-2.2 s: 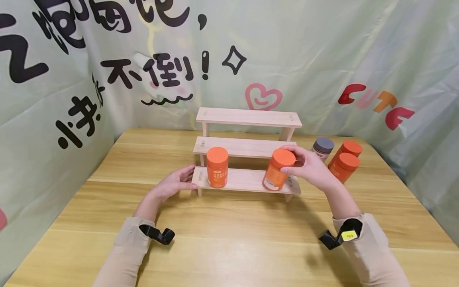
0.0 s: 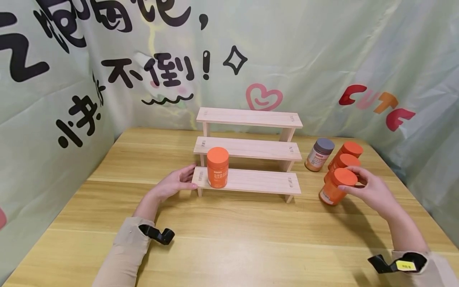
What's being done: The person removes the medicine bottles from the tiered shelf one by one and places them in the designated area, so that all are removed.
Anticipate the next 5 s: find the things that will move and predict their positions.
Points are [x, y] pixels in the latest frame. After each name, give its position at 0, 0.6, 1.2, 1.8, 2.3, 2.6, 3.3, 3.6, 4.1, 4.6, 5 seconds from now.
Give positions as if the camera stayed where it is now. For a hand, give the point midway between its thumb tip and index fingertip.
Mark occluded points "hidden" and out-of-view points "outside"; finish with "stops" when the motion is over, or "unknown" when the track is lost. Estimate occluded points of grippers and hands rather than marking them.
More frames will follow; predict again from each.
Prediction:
orange medicine bottle: [218, 167] [218, 167] [218, 167] [218, 167] [218, 167] [218, 167] [218, 168] [218, 168] [220, 168] [229, 169] [252, 165]
right hand: [348, 178] [348, 179] [361, 168] [328, 149] [280, 150] [256, 151] [221, 158] [219, 160] [221, 161] [232, 160] [255, 155]

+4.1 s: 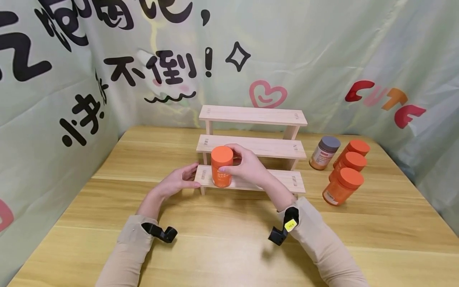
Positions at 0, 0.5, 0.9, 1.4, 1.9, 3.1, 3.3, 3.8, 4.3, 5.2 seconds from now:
orange medicine bottle: [222, 167] [232, 167] [255, 163] [291, 155] [328, 152] [394, 163] [393, 169] [378, 183] [374, 188] [374, 189]
right hand: [224, 159] [234, 159] [258, 154] [298, 144] [338, 141] [408, 154] [406, 160] [391, 175] [386, 181] [394, 172]

